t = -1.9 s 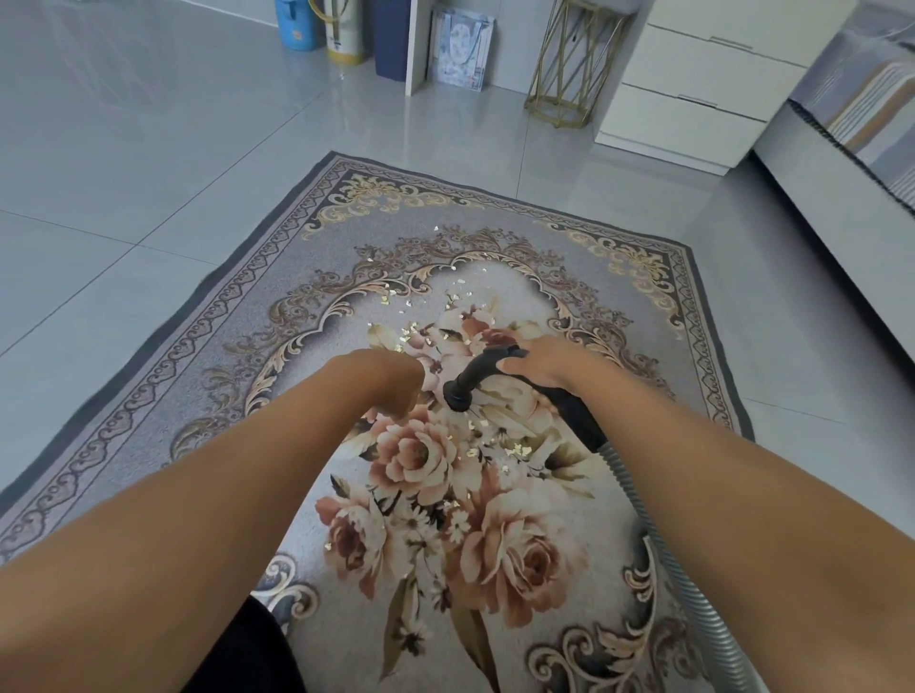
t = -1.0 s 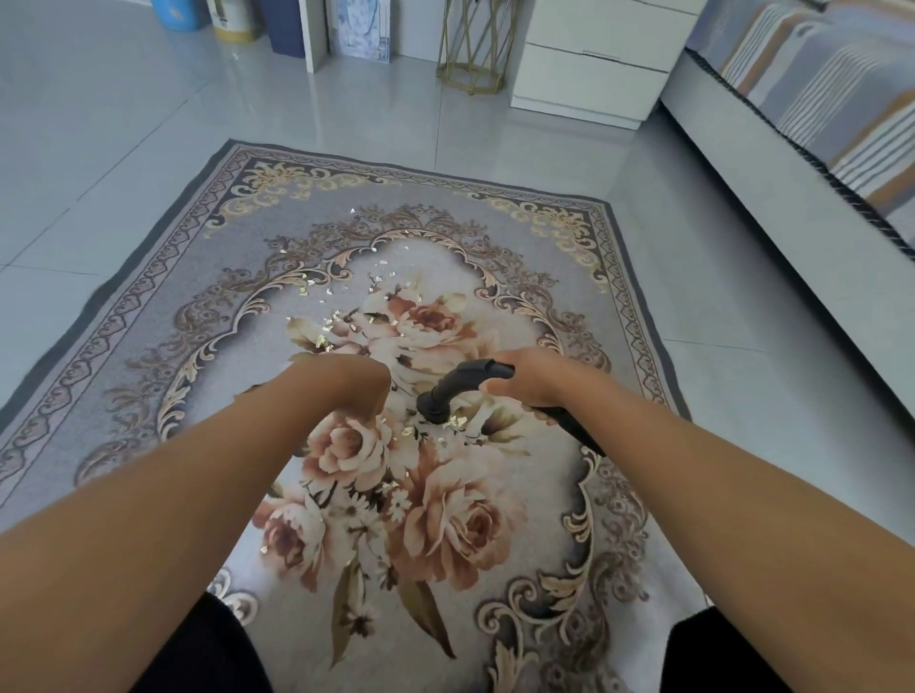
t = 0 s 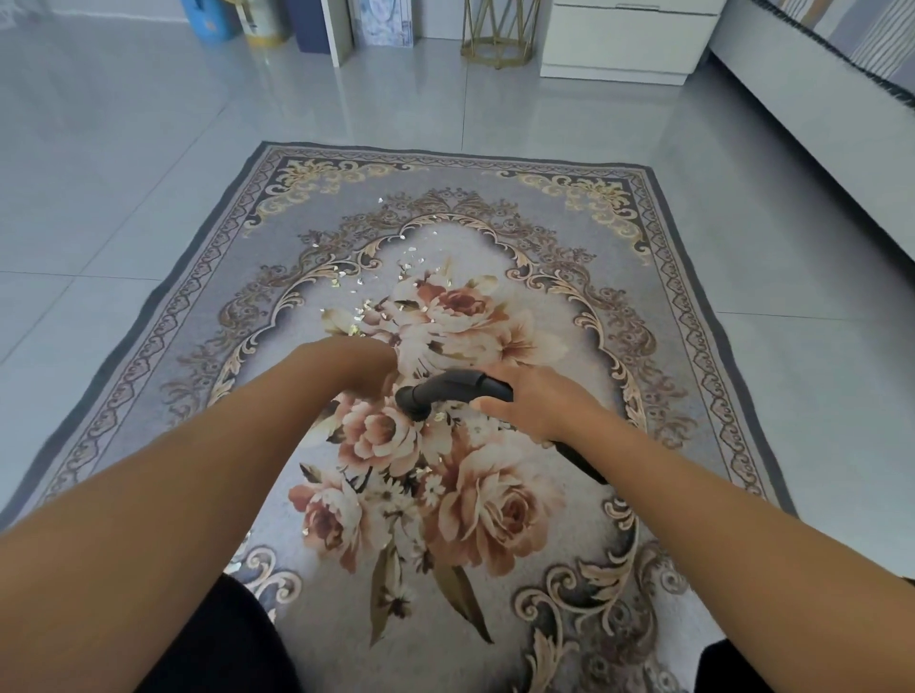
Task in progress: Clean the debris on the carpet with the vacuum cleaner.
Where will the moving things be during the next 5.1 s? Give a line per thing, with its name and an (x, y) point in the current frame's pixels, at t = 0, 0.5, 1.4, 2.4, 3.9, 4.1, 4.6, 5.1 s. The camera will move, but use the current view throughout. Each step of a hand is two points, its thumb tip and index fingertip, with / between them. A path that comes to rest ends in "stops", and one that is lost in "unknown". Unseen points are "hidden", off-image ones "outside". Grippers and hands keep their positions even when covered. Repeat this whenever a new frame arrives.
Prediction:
vacuum hose with black handle: (493, 389) (532, 389) (520, 404) (484, 449) (357, 465) (349, 471) (347, 473) (235, 502)
left hand: (380, 401)/(383, 388) (373, 412)/(378, 401) (385, 413)/(391, 403) (365, 417)/(365, 404) (103, 667)/(104, 621) (80, 677)/(96, 619) (94, 640)/(98, 597) (76, 575)/(83, 548)
right hand: (477, 397)/(477, 367) (521, 400)/(522, 389) (502, 413)/(499, 396) (461, 462)/(442, 429) (336, 485)/(322, 456) (327, 489)/(316, 457) (317, 486)/(295, 467) (211, 518)/(210, 480)

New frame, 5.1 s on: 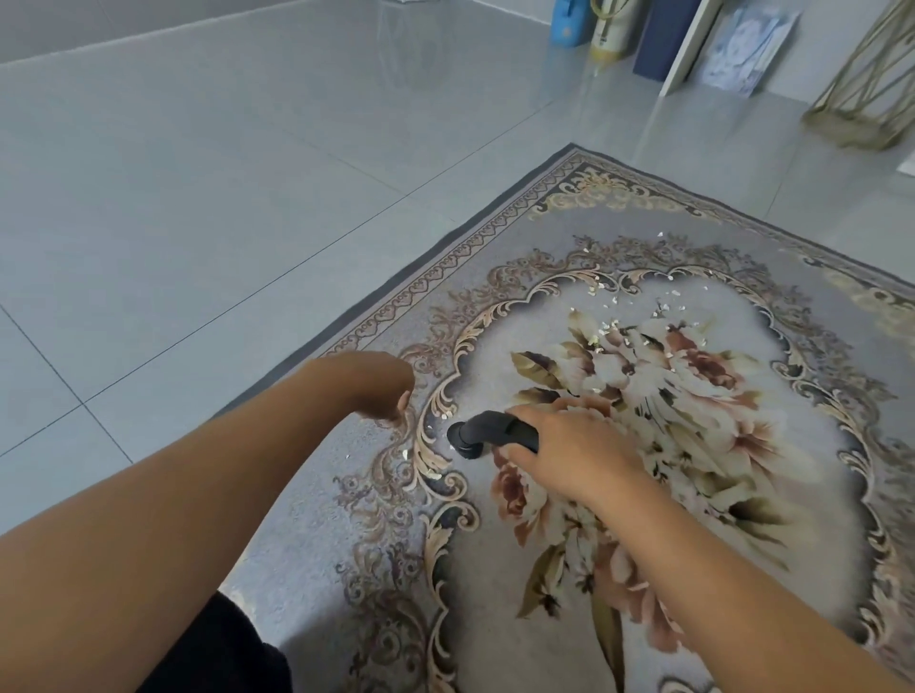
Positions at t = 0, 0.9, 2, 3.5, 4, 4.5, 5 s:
vacuum hose with black handle: (523, 436) (516, 391) (488, 432) (523, 422) (581, 419) (529, 475) (616, 434)
left hand: (403, 419)/(402, 401) (396, 418)/(394, 400) (391, 421)/(386, 402) (355, 409)/(349, 397) (373, 404)/(370, 391) (373, 409)/(368, 398) (404, 415)/(404, 401)
right hand: (508, 438)/(506, 407) (477, 385)/(493, 377) (454, 436)/(456, 413) (493, 429)/(488, 395) (537, 389)/(549, 385) (511, 475)/(497, 417) (571, 394)/(580, 405)

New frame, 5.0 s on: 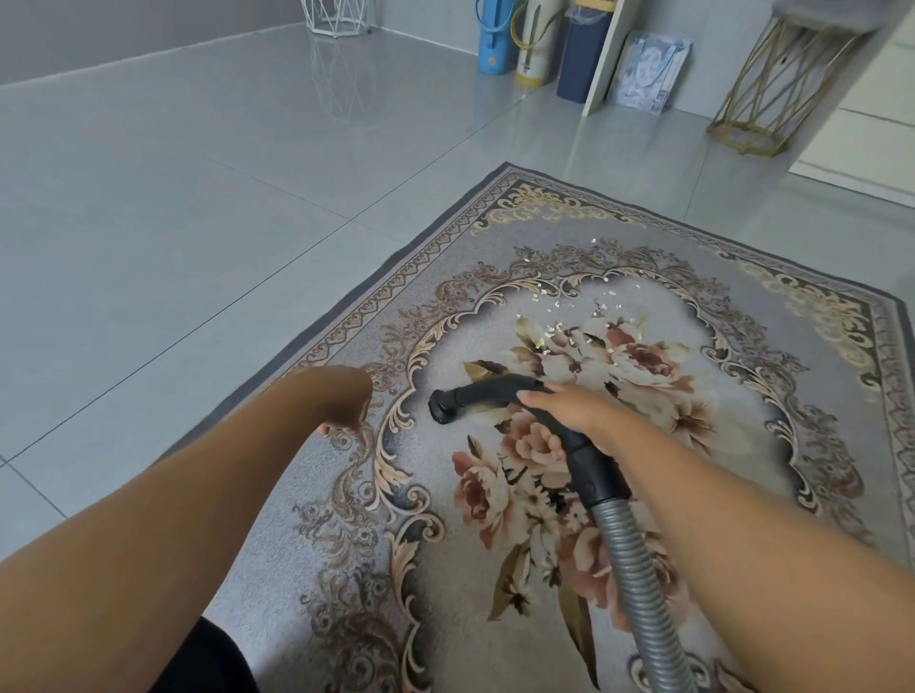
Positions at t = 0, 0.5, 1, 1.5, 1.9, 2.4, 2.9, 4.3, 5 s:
vacuum hose with black handle: (560, 426) (594, 417) (596, 400) (665, 374) (652, 341) (656, 347) (621, 333) (634, 364) (635, 356)
left hand: (356, 430)/(355, 418) (490, 428)/(478, 420) (529, 380)/(505, 382) (553, 352)/(544, 341) (534, 360)/(532, 362) (536, 423)/(542, 415) (529, 380)/(524, 390) (653, 394)/(654, 404) (649, 376)/(648, 393)
right hand: (515, 392)/(526, 403) (587, 427)/(583, 394) (598, 415)/(588, 382) (654, 375)/(642, 356) (623, 317)/(621, 305) (626, 340)/(623, 332) (586, 309)/(590, 309) (619, 330)/(625, 316) (619, 312)/(624, 305)

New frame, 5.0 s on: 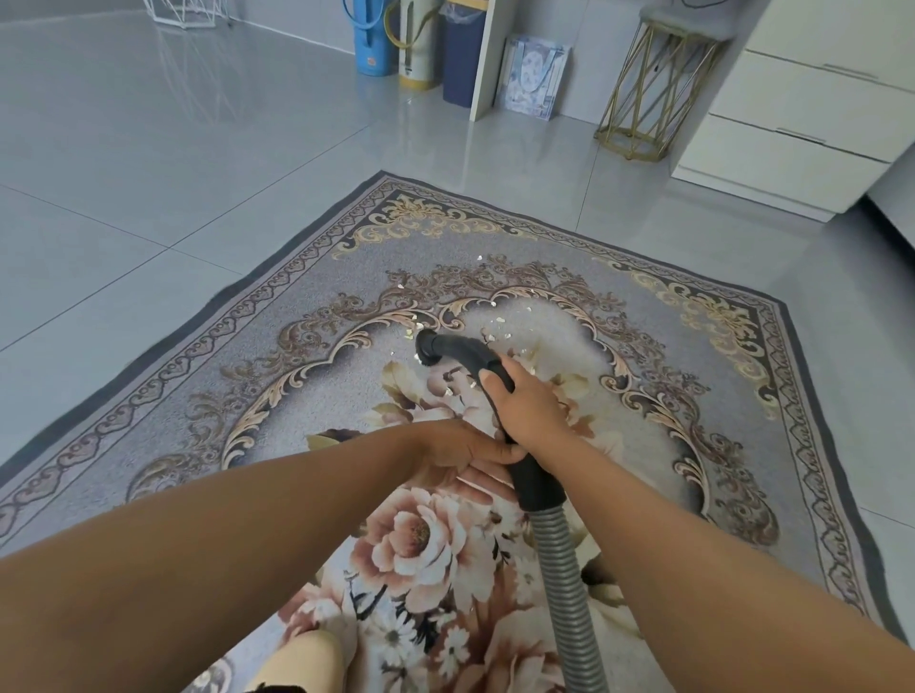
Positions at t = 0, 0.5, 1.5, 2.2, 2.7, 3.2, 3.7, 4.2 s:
vacuum hose with black handle: (509, 421) (496, 424) (473, 392) (571, 418) (569, 405) (616, 435) (579, 400) (566, 396)
left hand: (522, 457)/(525, 475) (514, 472)/(522, 497) (493, 412)/(515, 448) (590, 436)/(615, 485) (579, 420)/(599, 463) (646, 460)/(660, 507) (591, 415)/(607, 455) (574, 393)/(592, 429)
right hand: (480, 367)/(493, 351) (457, 401)/(454, 369) (428, 355)/(434, 341) (523, 372)/(527, 373) (527, 355)/(531, 359) (579, 387)/(583, 401) (541, 340)/(538, 342) (534, 352)/(526, 364)

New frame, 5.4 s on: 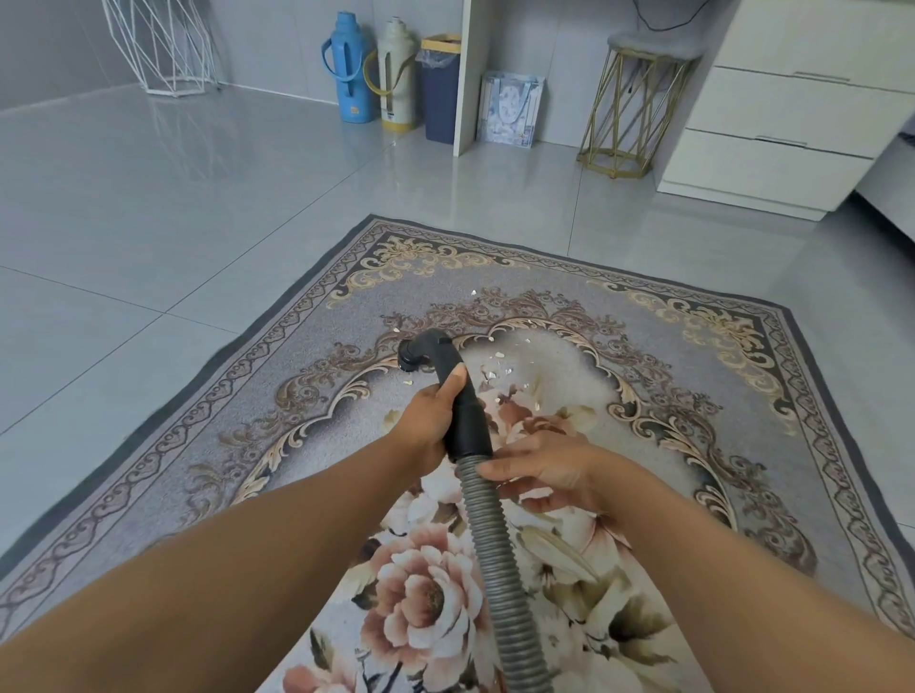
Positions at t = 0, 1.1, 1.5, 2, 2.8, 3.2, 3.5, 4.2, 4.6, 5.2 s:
vacuum hose with black handle: (465, 407) (488, 456) (508, 466) (544, 464) (560, 501) (573, 497) (594, 488) (537, 453) (561, 469) (523, 475)
left hand: (468, 367)/(476, 398) (476, 398)/(492, 429) (491, 405)/(501, 432) (524, 405)/(531, 434) (541, 423)/(551, 458) (563, 424)/(569, 463) (585, 414)/(577, 439) (545, 397)/(539, 418) (578, 418)/(571, 438) (534, 414)/(527, 436)
right hand: (476, 472)/(479, 474) (521, 537)/(520, 534) (544, 555)/(540, 550) (580, 561)/(574, 555) (535, 576)/(551, 544) (552, 572)/(564, 557) (567, 555)/(580, 541) (521, 498)/(549, 483) (540, 521)/(576, 501) (505, 531)/(535, 503)

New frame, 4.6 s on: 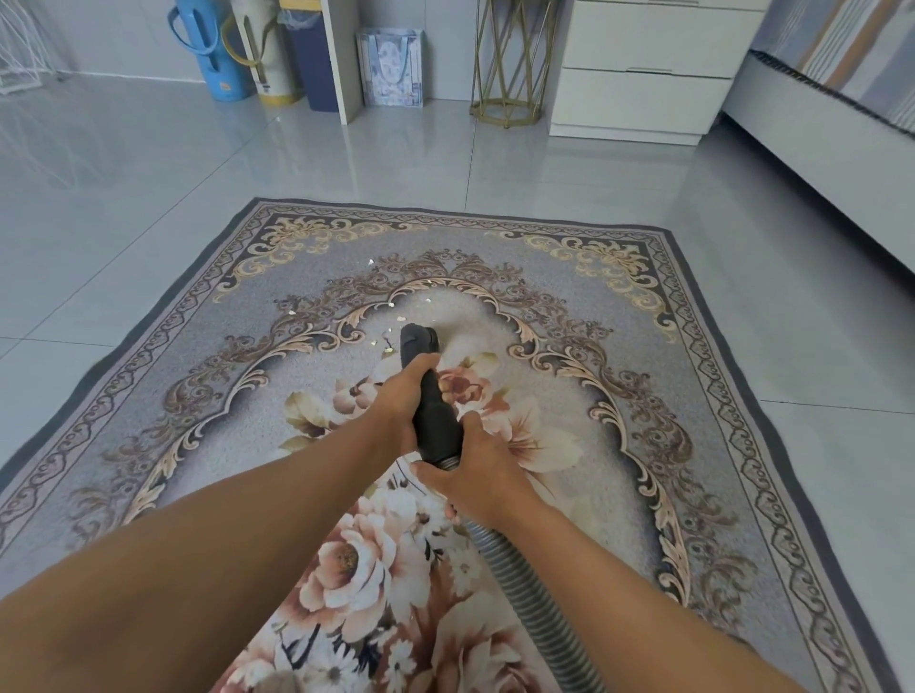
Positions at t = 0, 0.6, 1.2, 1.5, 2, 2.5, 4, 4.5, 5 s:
vacuum hose with black handle: (433, 410) (397, 424) (375, 413) (399, 429) (431, 485) (385, 436) (307, 286) (281, 221) (264, 241)
left hand: (447, 360)/(444, 380) (404, 365)/(398, 387) (397, 370)/(388, 376) (423, 385)/(416, 394) (460, 438)/(447, 447) (400, 387)/(394, 394) (326, 272)/(316, 299) (297, 221)/(288, 232) (276, 236)/(268, 251)
right hand: (412, 462)/(450, 437) (376, 478)/(411, 447) (346, 454)/(382, 448) (371, 477)/(405, 463) (413, 577)/(424, 557) (376, 503)/(393, 472) (302, 306)/(323, 300) (281, 220)/(294, 230) (270, 246)/(278, 244)

